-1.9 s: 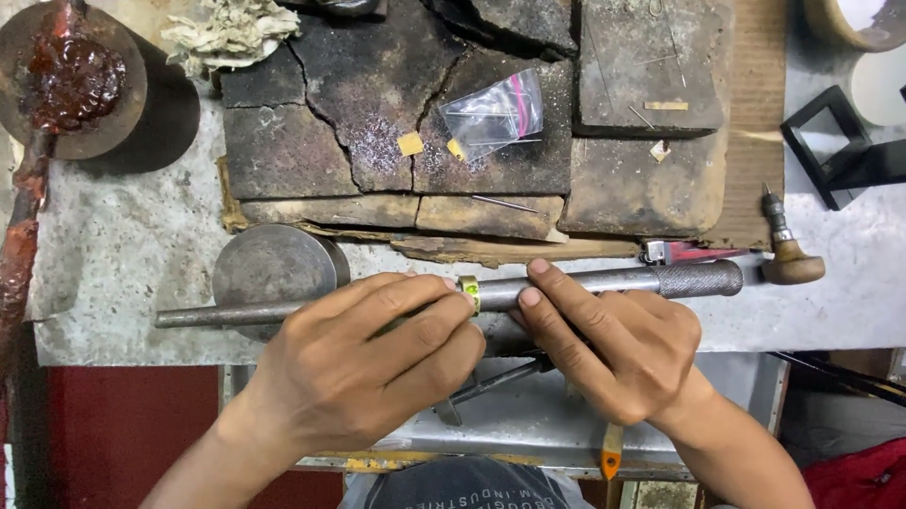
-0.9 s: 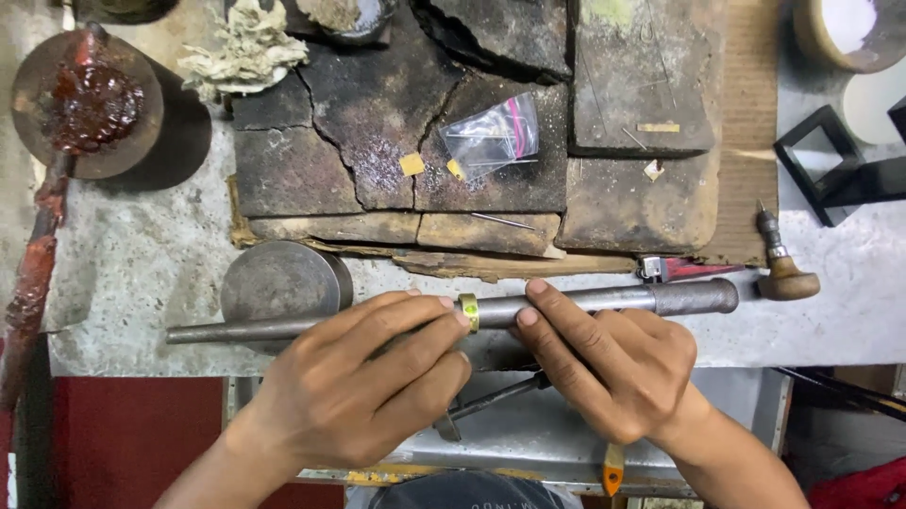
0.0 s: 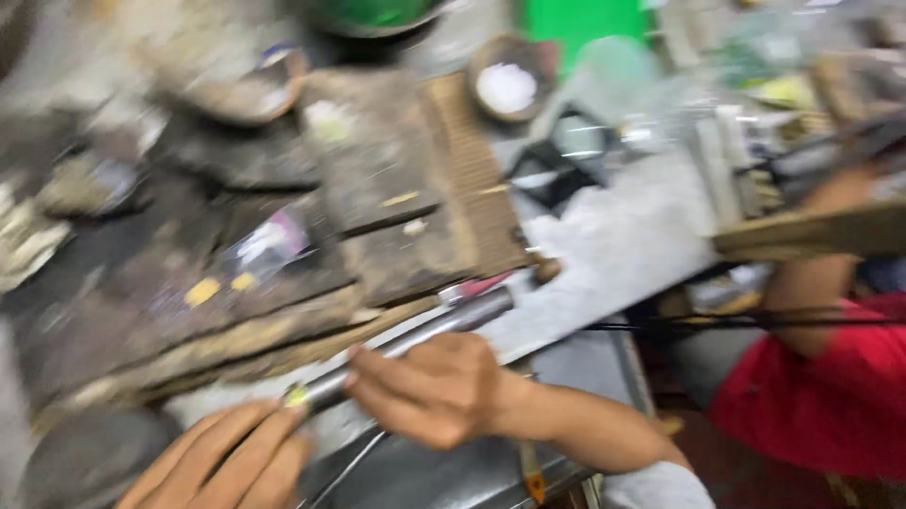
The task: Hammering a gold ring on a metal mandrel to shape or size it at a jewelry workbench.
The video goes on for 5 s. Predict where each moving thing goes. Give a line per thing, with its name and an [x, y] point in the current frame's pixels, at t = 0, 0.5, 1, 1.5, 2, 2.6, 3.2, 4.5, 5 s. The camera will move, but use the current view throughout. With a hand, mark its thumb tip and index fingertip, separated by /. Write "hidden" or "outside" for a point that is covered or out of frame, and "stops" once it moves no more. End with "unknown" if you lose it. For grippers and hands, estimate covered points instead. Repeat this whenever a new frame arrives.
small black-handled hammer: [348, 469] [466, 422] [666, 274] [609, 264] stops
wooden tool drawer: hidden hidden hidden hidden hidden [416, 394] [443, 442] [407, 460] [407, 460]
red and black handled cutters: hidden hidden hidden hidden hidden hidden hidden [639, 318] [610, 286]
steel mandrel with gold ring: [299, 397] [297, 367] [296, 348] [305, 421] [312, 405] stops
right hand: [365, 397]/[351, 383] [448, 401]/[460, 368] [651, 280]/[658, 268] [577, 363]/[572, 363] [429, 421]/[436, 404] outside outside [635, 332]/[638, 321] [426, 488]/[420, 473]

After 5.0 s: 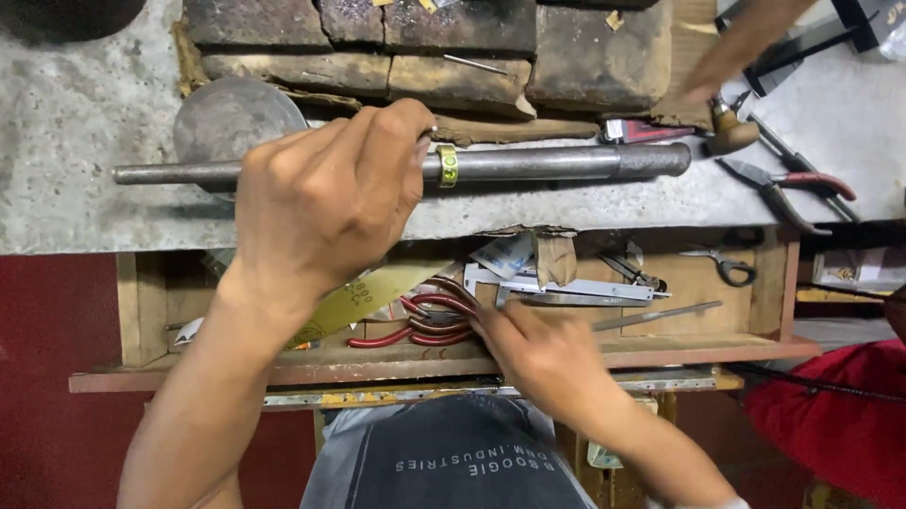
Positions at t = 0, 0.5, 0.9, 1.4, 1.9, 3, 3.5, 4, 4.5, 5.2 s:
red and black handled cutters: [790, 189] [790, 189] [790, 189] [790, 189] [780, 194] [575, 292] [594, 277] stops
dark red-handled pliers: [444, 300] [436, 325] [700, 339] outside hidden hidden hidden hidden hidden hidden
red-handled pliers: [447, 325] [447, 325] [447, 325] [447, 325] [447, 325] [447, 325] [447, 325] [457, 325] [482, 315] [434, 389]
left hand: [394, 131]/[407, 129] [402, 139]/[407, 136] [393, 142]/[406, 146] [403, 154]/[412, 140] [398, 150]/[412, 140] [392, 144]/[402, 133] [391, 140]/[403, 134] [393, 137]/[404, 135] [389, 141]/[402, 137] [401, 141]/[402, 136]
right hand: [491, 326]/[490, 311] [473, 341]/[475, 321] [756, 338]/[729, 312] outside [830, 174]/[842, 172] [577, 311]/[593, 299] [525, 394]/[540, 351] [510, 331]/[517, 314] [528, 334]/[523, 314] [506, 411]/[526, 353]

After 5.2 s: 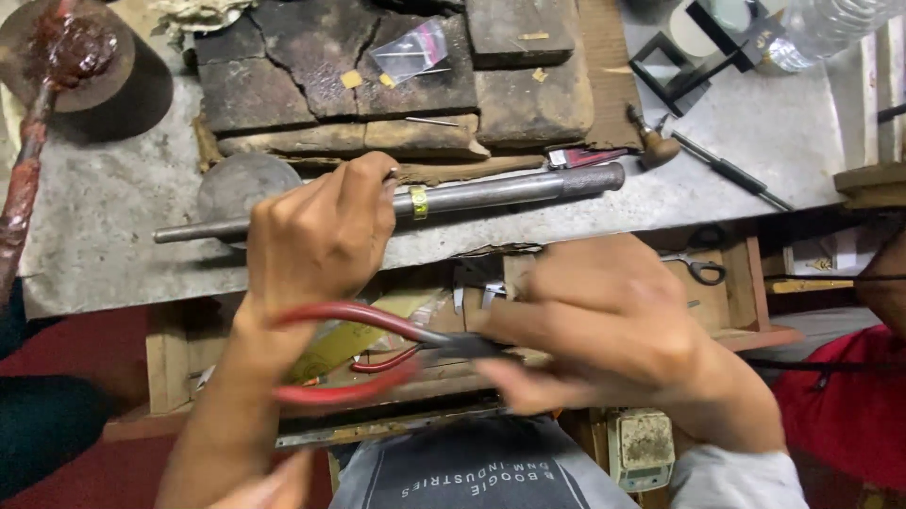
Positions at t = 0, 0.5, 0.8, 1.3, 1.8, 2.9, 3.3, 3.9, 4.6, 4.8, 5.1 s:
wooden tool drawer: [460, 322] [460, 322] [460, 322] [460, 322] [477, 335] [453, 293] [464, 282] [464, 282] hidden hidden hidden
red-handled pliers: [411, 346] [596, 310] [565, 327] [540, 320] [530, 328] hidden hidden hidden hidden hidden hidden
steel mandrel with gold ring: [419, 204] [419, 204] [419, 204] [419, 204] [419, 204] [419, 204] [419, 204] [419, 204] [423, 191] stops
left hand: [379, 175]/[380, 172] [376, 181]/[387, 170] [377, 175]/[379, 169] [380, 179]/[378, 171] [386, 168]/[391, 167] [393, 161]/[384, 152] [381, 159]/[380, 145] [384, 154]/[377, 157] [370, 146]/[388, 139] [380, 169]/[393, 173] [401, 187]/[407, 194]
right hand: [471, 362]/[485, 319] [623, 337]/[634, 323] [591, 335]/[599, 327] [573, 331]/[583, 321] [534, 386]/[543, 380] [535, 289]/[559, 314] [505, 317]/[517, 318] [530, 310]/[542, 300] [416, 193]/[427, 174] [424, 182]/[437, 170] [428, 181]/[438, 169]

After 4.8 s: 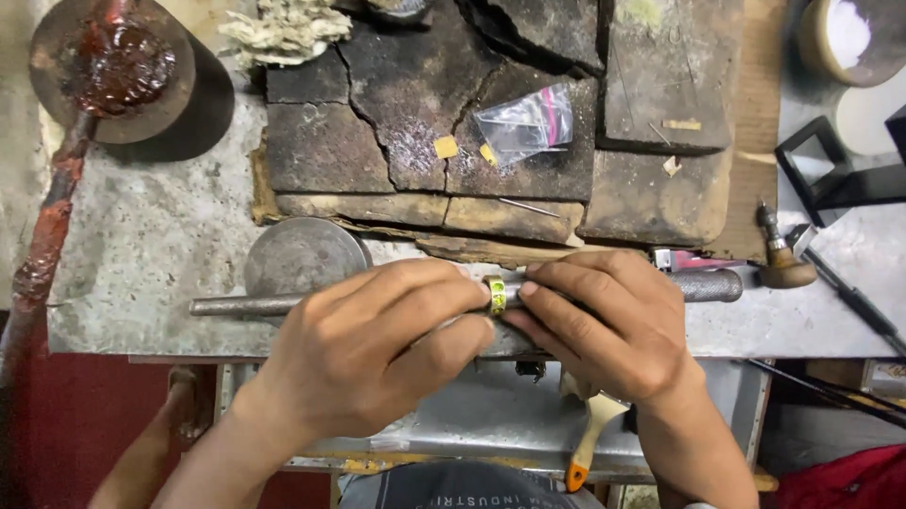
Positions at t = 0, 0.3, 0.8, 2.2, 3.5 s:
left hand: [465, 325]/[477, 319] [485, 342]/[486, 337] [489, 345]/[492, 337] [489, 347]/[492, 339] [482, 329]/[491, 298]
right hand: [505, 306]/[524, 293] [511, 308]/[525, 295] [527, 309]/[522, 295] [520, 311]/[521, 296] [528, 308]/[534, 292]

